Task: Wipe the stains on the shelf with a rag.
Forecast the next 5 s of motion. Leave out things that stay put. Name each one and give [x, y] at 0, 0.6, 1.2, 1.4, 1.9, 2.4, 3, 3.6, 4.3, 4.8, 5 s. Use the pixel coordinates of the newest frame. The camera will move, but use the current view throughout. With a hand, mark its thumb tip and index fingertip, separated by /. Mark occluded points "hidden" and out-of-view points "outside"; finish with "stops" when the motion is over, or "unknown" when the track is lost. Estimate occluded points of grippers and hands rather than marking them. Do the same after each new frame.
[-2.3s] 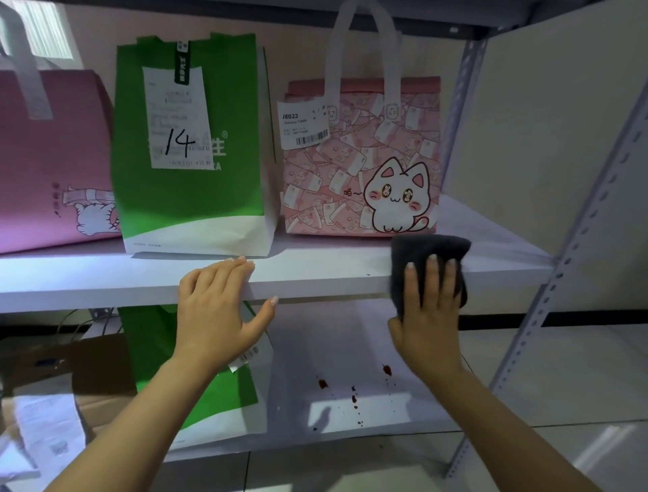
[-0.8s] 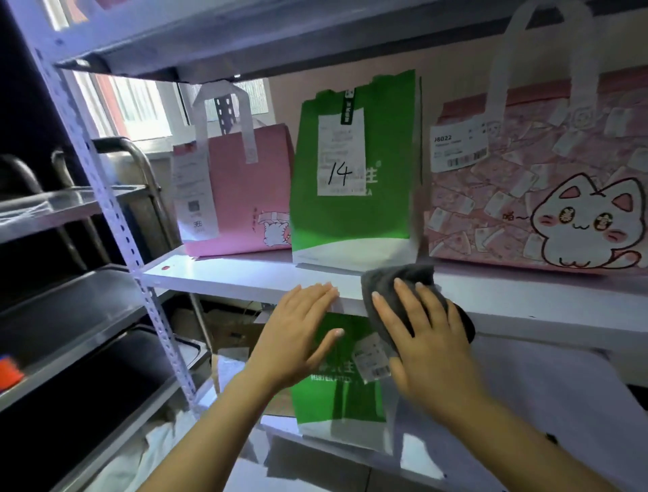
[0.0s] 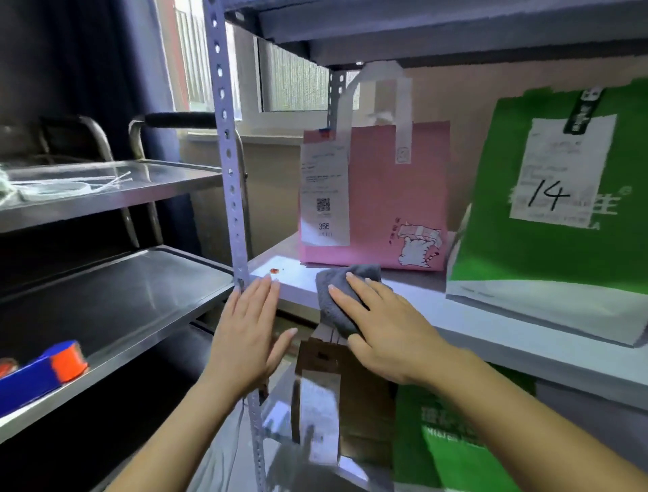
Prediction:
dark gray rag: [345, 292] [272, 274] [315, 282] [374, 299] [466, 334] outside outside outside outside outside outside
left hand: [293, 327]/[273, 287] [268, 342]/[254, 301] [292, 347]/[279, 298] [322, 342]/[312, 293] [414, 376]/[406, 320] outside outside outside outside outside outside
right hand: [346, 325]/[330, 274] [266, 299]/[260, 267] [311, 317]/[305, 270] [379, 342]/[364, 288] [480, 399]/[455, 333] outside outside outside outside outside/[591, 481] outside

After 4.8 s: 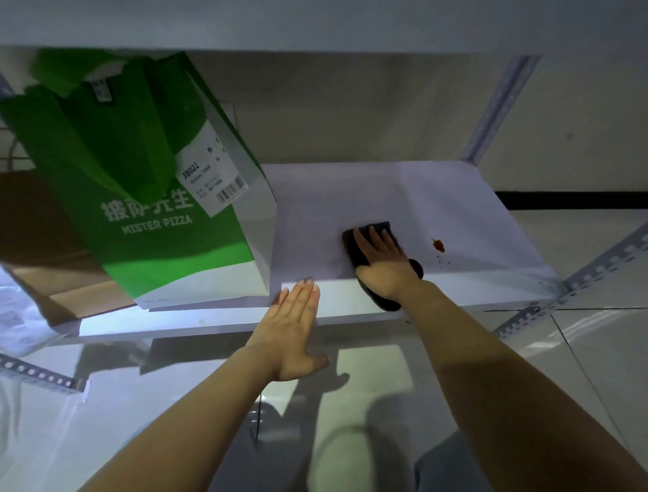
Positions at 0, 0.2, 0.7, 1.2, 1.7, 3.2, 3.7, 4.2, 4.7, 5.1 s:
dark gray rag: [377, 258] [372, 265] [355, 248] [464, 268] [423, 283] [400, 225] [413, 228] [416, 267] [483, 269] [513, 276]
left hand: [332, 351]/[316, 279] [331, 352]/[315, 279] [329, 354]/[315, 280] [331, 353]/[317, 281] [333, 354]/[319, 280] [329, 358]/[314, 291] [326, 361]/[313, 292] [327, 360]/[311, 294] [331, 357]/[316, 285] [330, 357]/[317, 289]
right hand: [358, 265]/[357, 228] [354, 279]/[347, 247] [336, 256]/[330, 231] [447, 262]/[449, 240] [419, 302]/[403, 270] [382, 233]/[379, 210] [396, 237]/[397, 210] [413, 285]/[402, 255] [452, 268]/[471, 247] [491, 276]/[504, 255]

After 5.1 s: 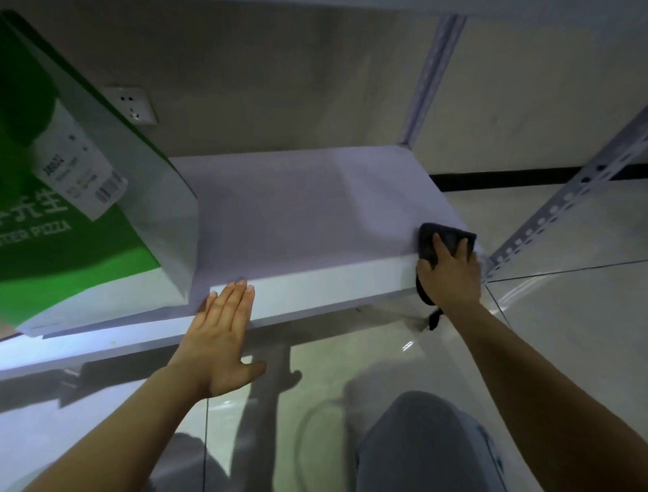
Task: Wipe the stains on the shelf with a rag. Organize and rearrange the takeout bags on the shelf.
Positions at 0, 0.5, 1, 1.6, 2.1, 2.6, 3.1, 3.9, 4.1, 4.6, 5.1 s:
dark gray rag: [446, 256] [436, 264] [336, 276] [256, 272] [206, 323] [98, 354] [212, 321] [222, 413] hidden hidden hidden
left hand: [268, 361]/[251, 289] [269, 361]/[250, 294] [264, 365]/[244, 298] [190, 395]/[191, 332] [92, 406]/[57, 357] [81, 425]/[39, 362] [122, 416]/[85, 355] [178, 487]/[204, 342] unknown
right hand: [426, 258]/[437, 236] [411, 268]/[425, 243] [325, 303]/[325, 263] [244, 292]/[238, 259] [212, 370]/[201, 323] [109, 404]/[102, 360] [247, 376]/[207, 330] [289, 432]/[244, 402] unknown

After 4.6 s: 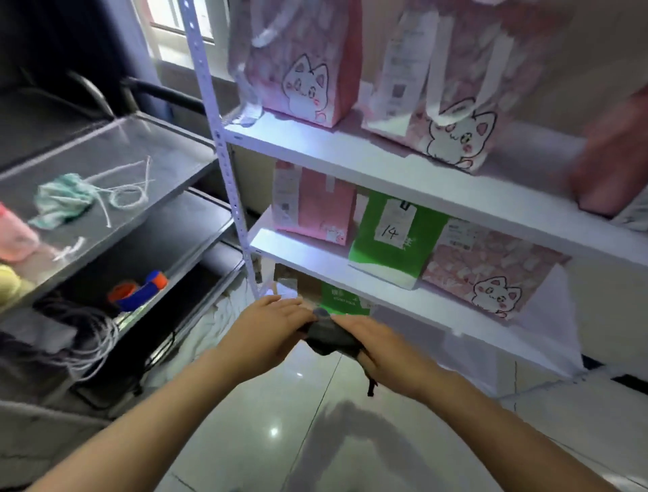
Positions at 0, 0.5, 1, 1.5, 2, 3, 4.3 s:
dark gray rag: [331, 336] [53, 341] outside [183, 170] [248, 77] [346, 116] outside
left hand: [301, 335]/[314, 324] [71, 329]/[83, 317] [34, 279]/[46, 260] [184, 180]/[195, 159] [249, 105]/[262, 93] [339, 156]/[359, 150] outside
right hand: [349, 343]/[326, 315] [148, 339]/[122, 301] [131, 293]/[66, 261] [262, 196]/[225, 154] [327, 132]/[301, 93] [404, 204]/[391, 160] outside

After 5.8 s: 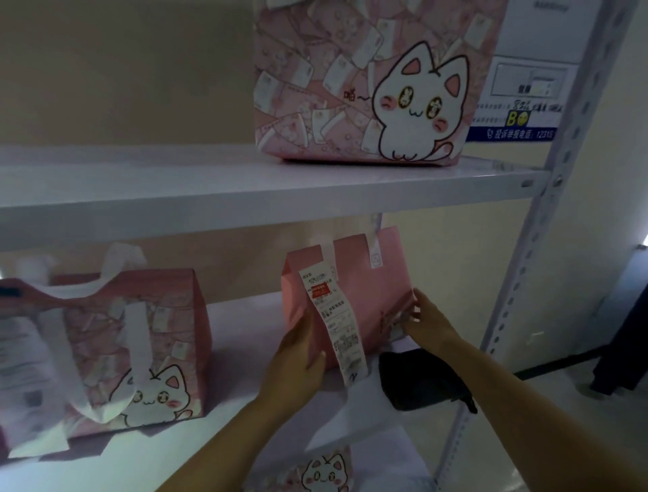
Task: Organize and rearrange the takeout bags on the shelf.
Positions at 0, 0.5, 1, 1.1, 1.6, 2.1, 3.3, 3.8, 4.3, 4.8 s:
plain pink takeout bag with receipt marked 2: [349, 297] [310, 298] stops
left hand: [317, 350]/[316, 299] [273, 345]/[257, 299] [212, 397]/[207, 333] [175, 404]/[181, 337] outside unknown
right hand: [401, 320]/[401, 296] [370, 331]/[365, 306] [319, 362]/[299, 314] [280, 373]/[263, 317] outside outside unknown

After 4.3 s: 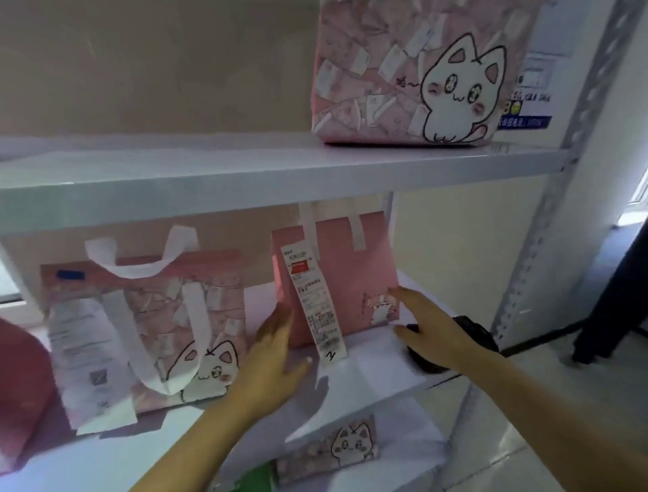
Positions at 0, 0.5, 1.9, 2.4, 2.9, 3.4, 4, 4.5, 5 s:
plain pink takeout bag with receipt marked 2: [337, 279] [337, 275] [373, 460] hidden hidden outside outside outside hidden
left hand: [312, 352]/[296, 294] [314, 326]/[311, 288] outside unknown
right hand: [393, 324]/[387, 287] [387, 311]/[382, 274] outside/[502, 481] unknown

